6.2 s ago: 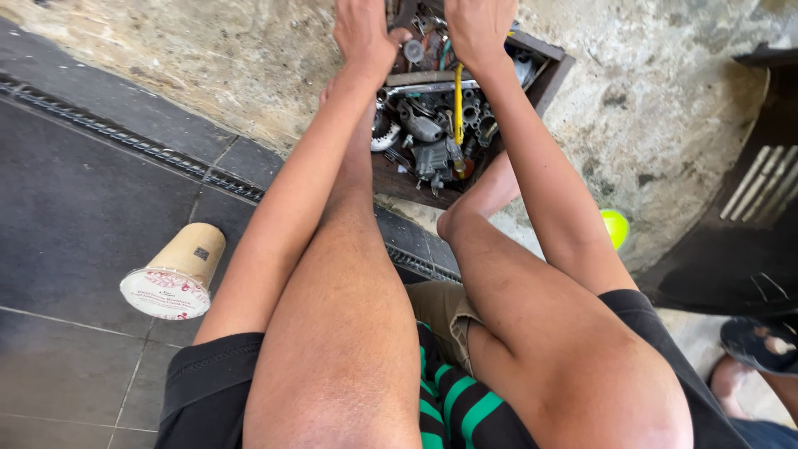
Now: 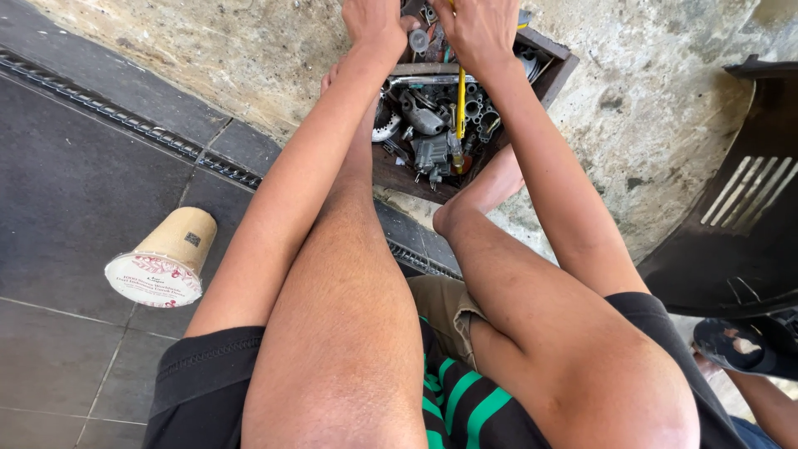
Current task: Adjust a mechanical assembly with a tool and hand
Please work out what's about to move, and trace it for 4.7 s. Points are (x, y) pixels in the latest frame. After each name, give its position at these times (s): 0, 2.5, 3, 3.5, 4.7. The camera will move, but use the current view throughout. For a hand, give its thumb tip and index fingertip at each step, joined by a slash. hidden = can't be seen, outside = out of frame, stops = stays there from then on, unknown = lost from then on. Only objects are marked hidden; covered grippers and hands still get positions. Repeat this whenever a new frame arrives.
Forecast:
dark gray ring-shaped clutch plate: (411, 6) outside outside outside outside
yellow utility knife: (450, 4) hidden outside hidden outside
left hand: (411, 23)/outside (404, 6)/outside (415, 14)/outside outside (422, 40)/outside

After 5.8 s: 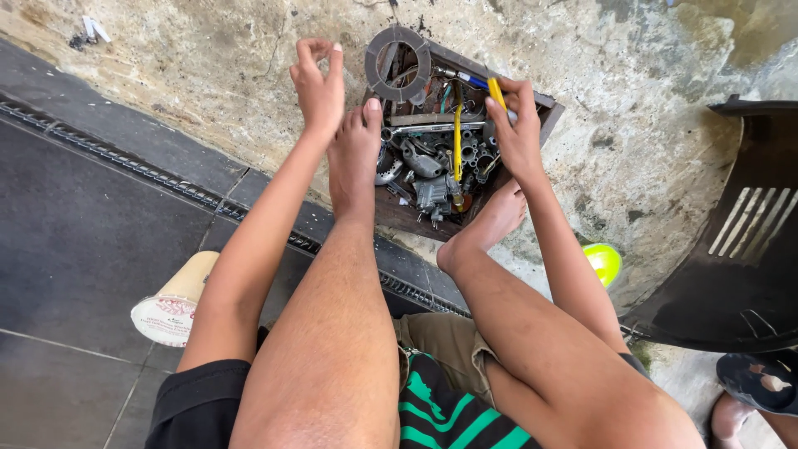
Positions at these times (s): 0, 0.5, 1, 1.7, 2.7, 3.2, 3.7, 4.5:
dark gray ring-shaped clutch plate: (398, 64) (396, 50) (380, 25) (417, 64) (410, 52) stops
yellow utility knife: (499, 97) (507, 130) (508, 123) (510, 125) (496, 134) stops
left hand: (342, 46)/(328, 43) (374, 61)/(367, 56) (355, 47)/(347, 40) (411, 87)/(405, 63) (348, 74)/(347, 80) (317, 65)/(336, 77) (344, 63)/(315, 75) (272, 35)/(231, 41)
right hand: (490, 97)/(496, 86) (500, 132)/(508, 121) (503, 127)/(508, 117) (502, 129)/(507, 119) (493, 136)/(498, 122) (491, 135)/(497, 125) stops

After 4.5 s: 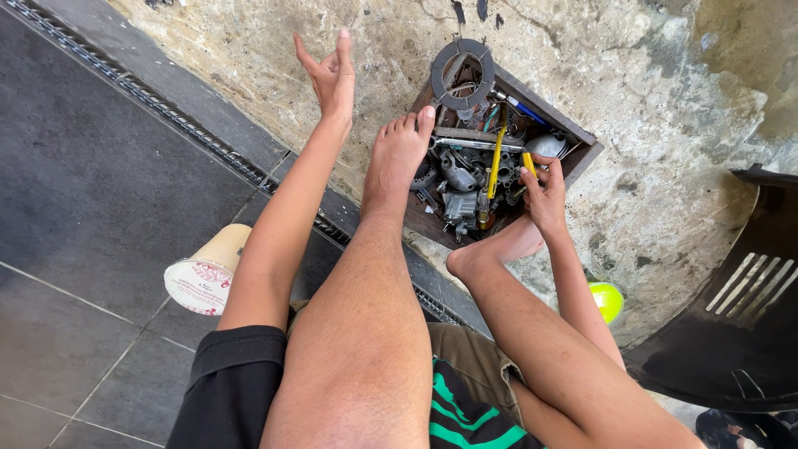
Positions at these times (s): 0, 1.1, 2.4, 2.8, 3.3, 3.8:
yellow utility knife: (529, 166) (483, 98) (472, 100) (461, 100) (464, 99) (462, 92)
left hand: (344, 37)/(298, 34) (440, 70)/(418, 55) (429, 84)/(426, 86) (431, 85)/(426, 89) (429, 86)/(424, 91) (426, 92)/(419, 98)
right hand: (523, 167)/(531, 161) (476, 107)/(479, 88) (465, 111)/(467, 91) (458, 108)/(459, 88) (460, 108)/(462, 90) (459, 101)/(460, 82)

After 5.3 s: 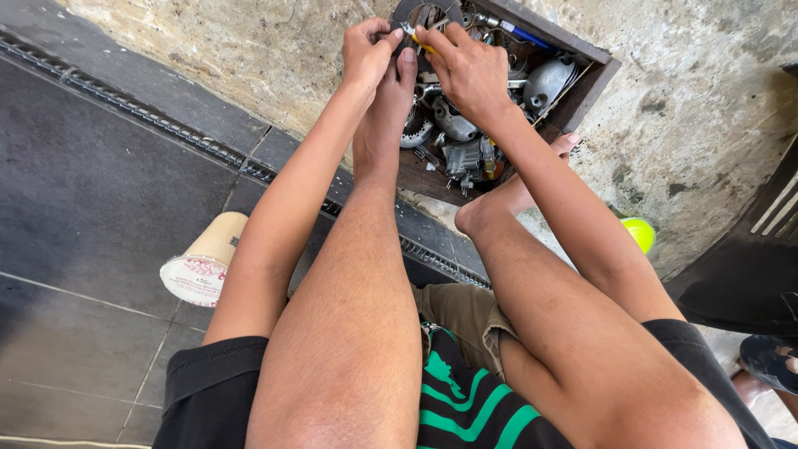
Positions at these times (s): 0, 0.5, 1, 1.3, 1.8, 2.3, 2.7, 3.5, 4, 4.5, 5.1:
dark gray ring-shaped clutch plate: (426, 17) (415, 18) (412, 15) (418, 21) (408, 30) (404, 21) (420, 22) (406, 27) (419, 24) stops
yellow utility knife: (425, 44) (424, 37) (427, 14) (420, 48) (413, 55) (413, 53) (413, 52) (404, 45) (406, 44) (409, 48) (412, 55)
right hand: (429, 49)/(424, 33) (422, 43)/(421, 31) (419, 24)/(422, 19) (417, 51)/(418, 44) (411, 56)/(413, 45) unknown

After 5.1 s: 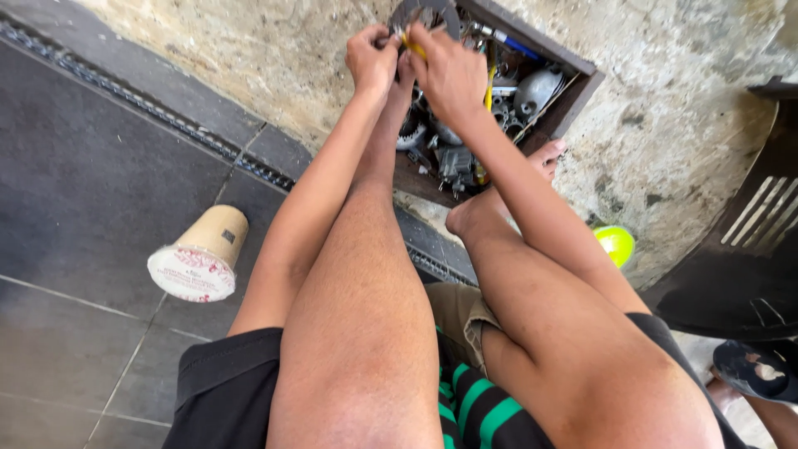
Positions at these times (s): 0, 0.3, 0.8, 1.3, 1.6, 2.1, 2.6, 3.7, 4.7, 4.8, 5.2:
dark gray ring-shaped clutch plate: (425, 21) (425, 18) (417, 18) (416, 25) (411, 24) (423, 22) (421, 33) (423, 40) (424, 31) stops
yellow utility knife: (415, 46) (422, 44) (421, 24) (420, 29) (421, 21) (410, 42) (409, 52) (412, 49) (417, 34) (415, 33) (419, 27)
right hand: (409, 35)/(418, 37) (412, 36)/(423, 34) (415, 31)/(423, 28) (413, 28)/(423, 27) (415, 25)/(420, 24) (411, 43)/(419, 44) (406, 60)/(412, 55) (416, 60)/(417, 52) (418, 44)/(416, 39) (420, 41)/(418, 34) (418, 31)/(421, 23)

